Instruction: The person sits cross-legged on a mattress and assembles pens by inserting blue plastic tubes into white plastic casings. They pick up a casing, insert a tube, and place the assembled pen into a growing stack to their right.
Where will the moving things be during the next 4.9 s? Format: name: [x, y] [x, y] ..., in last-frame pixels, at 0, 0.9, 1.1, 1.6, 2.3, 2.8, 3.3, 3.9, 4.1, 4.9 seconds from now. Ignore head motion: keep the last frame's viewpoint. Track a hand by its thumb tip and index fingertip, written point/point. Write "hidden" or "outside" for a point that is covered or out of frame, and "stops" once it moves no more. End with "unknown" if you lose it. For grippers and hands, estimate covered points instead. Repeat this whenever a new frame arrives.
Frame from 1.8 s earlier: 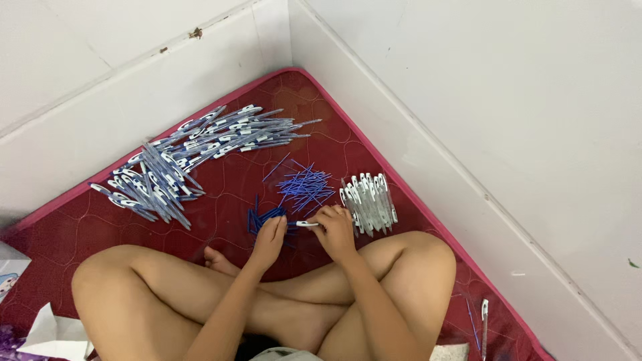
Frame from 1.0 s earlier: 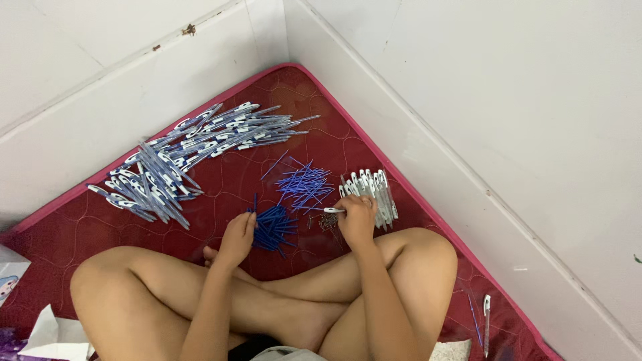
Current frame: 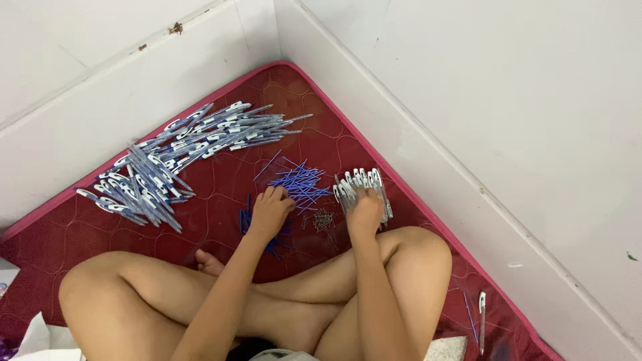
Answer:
clear pen with white clip: hidden [242, 153] [270, 177] [300, 219] [305, 215] [330, 201] [320, 210] [333, 211] [336, 210] [366, 196]
left hand: [294, 207]/[291, 206] [244, 160]/[239, 151] [262, 186]/[260, 179] [278, 222]/[278, 220] [274, 213]/[276, 228] [255, 217]/[260, 224] [297, 213]/[302, 208] [289, 211]/[276, 216] [284, 205]/[269, 210] [216, 159]/[206, 150]
right hand: [357, 200]/[353, 189] [354, 191]/[359, 179] [317, 200]/[316, 184] [291, 221]/[294, 218] [306, 215]/[303, 213] [335, 204]/[330, 201] [324, 206]/[319, 210] [338, 205]/[331, 207] [340, 205]/[333, 206] [362, 200]/[369, 184]

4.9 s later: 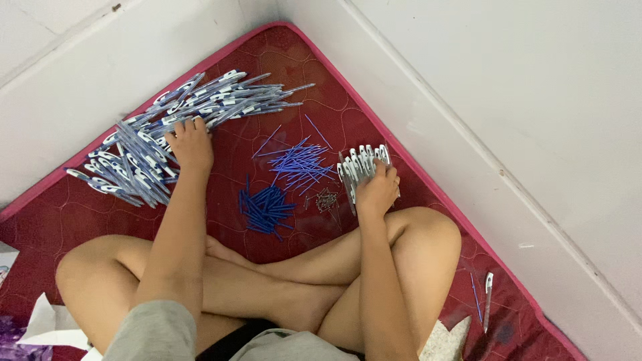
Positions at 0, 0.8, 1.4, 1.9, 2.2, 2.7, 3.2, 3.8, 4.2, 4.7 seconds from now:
clear pen with white clip: [203, 125] [301, 201] [296, 210] [336, 191] [339, 194] [363, 177] [372, 173] hidden hidden hidden
clear pen with white clip: hidden hidden hidden hidden hidden hidden hidden hidden [150, 187] [309, 213]
left hand: [210, 134]/[198, 124] [277, 204]/[275, 199] [272, 196]/[276, 208] [233, 190]/[235, 205] [236, 189]/[240, 203] [260, 159]/[256, 163] [250, 176]/[249, 176] [179, 172]/[161, 180] [162, 181]/[161, 187] [284, 218]/[285, 220]
right hand: [368, 180]/[375, 162] [294, 204]/[295, 204] [288, 211]/[289, 206] [336, 191]/[329, 192] [338, 190]/[333, 196] [360, 177]/[363, 166] [365, 185]/[374, 162] [366, 174]/[367, 167] [357, 172]/[351, 169] [293, 216]/[293, 213]

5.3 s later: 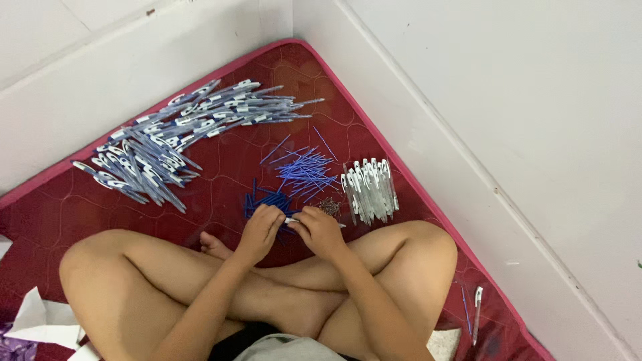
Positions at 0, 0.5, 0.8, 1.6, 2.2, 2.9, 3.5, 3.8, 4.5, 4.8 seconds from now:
clear pen with white clip: [312, 223] [319, 212] [322, 207] [346, 200] [374, 186] [374, 186] hidden hidden hidden hidden
clear pen with white clip: hidden hidden hidden hidden hidden hidden [160, 201] [161, 203] [282, 225] [281, 224]
left hand: [283, 213]/[280, 225] [278, 206]/[275, 223] [277, 206]/[276, 224] [252, 196]/[252, 216] [269, 170]/[264, 171] [177, 187]/[162, 188] [168, 198]/[158, 202] [169, 197]/[148, 206] [287, 225]/[284, 229] [287, 224]/[283, 227]
right hand: [289, 221]/[293, 219] [298, 216]/[299, 211] [303, 211]/[305, 209] [341, 198]/[336, 200] [376, 191]/[377, 172] [362, 192]/[373, 177] [347, 195]/[372, 175] [353, 192]/[370, 173] [344, 209]/[352, 214] [343, 211]/[347, 217]

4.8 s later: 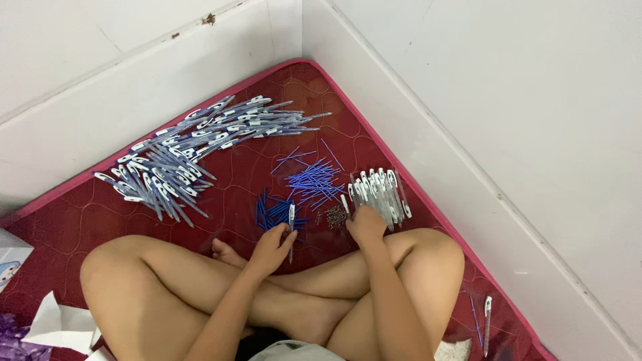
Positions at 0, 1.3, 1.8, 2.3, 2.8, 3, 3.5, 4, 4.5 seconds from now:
clear pen with white clip: [291, 232] [312, 227] [314, 222] [321, 212] [351, 206] [351, 204] [352, 205] [360, 204] [387, 195]
thin blue pen refill: hidden hidden hidden [296, 213] [320, 211] [319, 208] [322, 205] [316, 203] hidden
left hand: [297, 232]/[293, 236] [298, 226]/[300, 229] [293, 214]/[290, 229] [274, 207]/[283, 221] [264, 207]/[265, 227] [269, 212]/[255, 216] [317, 206]/[307, 208] [320, 208]/[301, 204] [324, 195]/[302, 175]
right hand: [350, 220]/[355, 226] [308, 221]/[307, 222] [310, 222]/[308, 222] [314, 215]/[313, 210] [348, 209]/[344, 205] [347, 208]/[344, 203] [347, 208]/[343, 204] [360, 204]/[351, 204] [387, 196]/[390, 180]

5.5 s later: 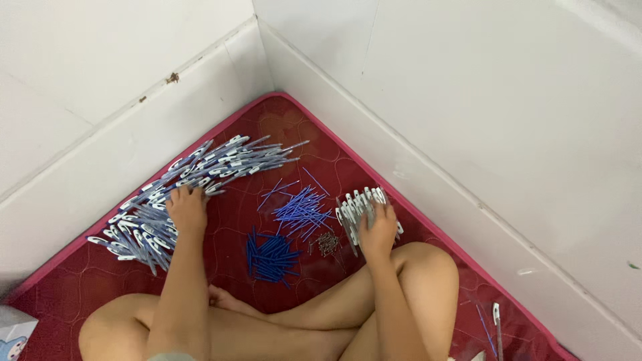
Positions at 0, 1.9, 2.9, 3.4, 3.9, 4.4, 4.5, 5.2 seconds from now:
clear pen with white clip: [199, 191] [324, 238] [320, 250] [328, 237] [336, 237] [335, 237] [338, 236] [386, 215]
left hand: [210, 196]/[201, 192] outside/[357, 305] [292, 243]/[291, 249] [277, 231]/[279, 246] [273, 244]/[258, 239] [303, 235]/[301, 249] [300, 237]/[293, 250] [288, 205]/[268, 192]
right hand: [365, 216]/[370, 203] [332, 242]/[333, 241] [324, 249]/[321, 249] [333, 242]/[330, 238] [345, 234]/[342, 237] [344, 234]/[341, 237] [347, 234]/[344, 237] [380, 211]/[385, 208]

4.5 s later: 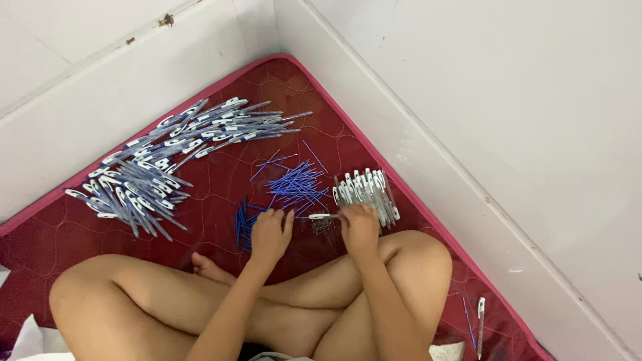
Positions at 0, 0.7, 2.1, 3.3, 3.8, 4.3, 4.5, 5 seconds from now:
clear pen with white clip: [333, 216] [385, 199] hidden hidden hidden hidden hidden hidden
clear pen with white clip: hidden hidden [300, 227] [332, 211] [342, 205] [368, 197] stops
left hand: [293, 212]/[285, 225] [284, 178]/[263, 162] [278, 222]/[276, 234] [294, 207]/[289, 215] [291, 198]/[277, 204] [270, 156]/[260, 156] [269, 159]/[261, 159] [268, 161]/[261, 158]
right hand: [343, 215]/[340, 217] [379, 194]/[385, 192] [293, 226]/[292, 226] [327, 214]/[324, 210] [345, 207]/[332, 206] [363, 199]/[368, 180] [366, 198]/[368, 180] [357, 190]/[360, 176]

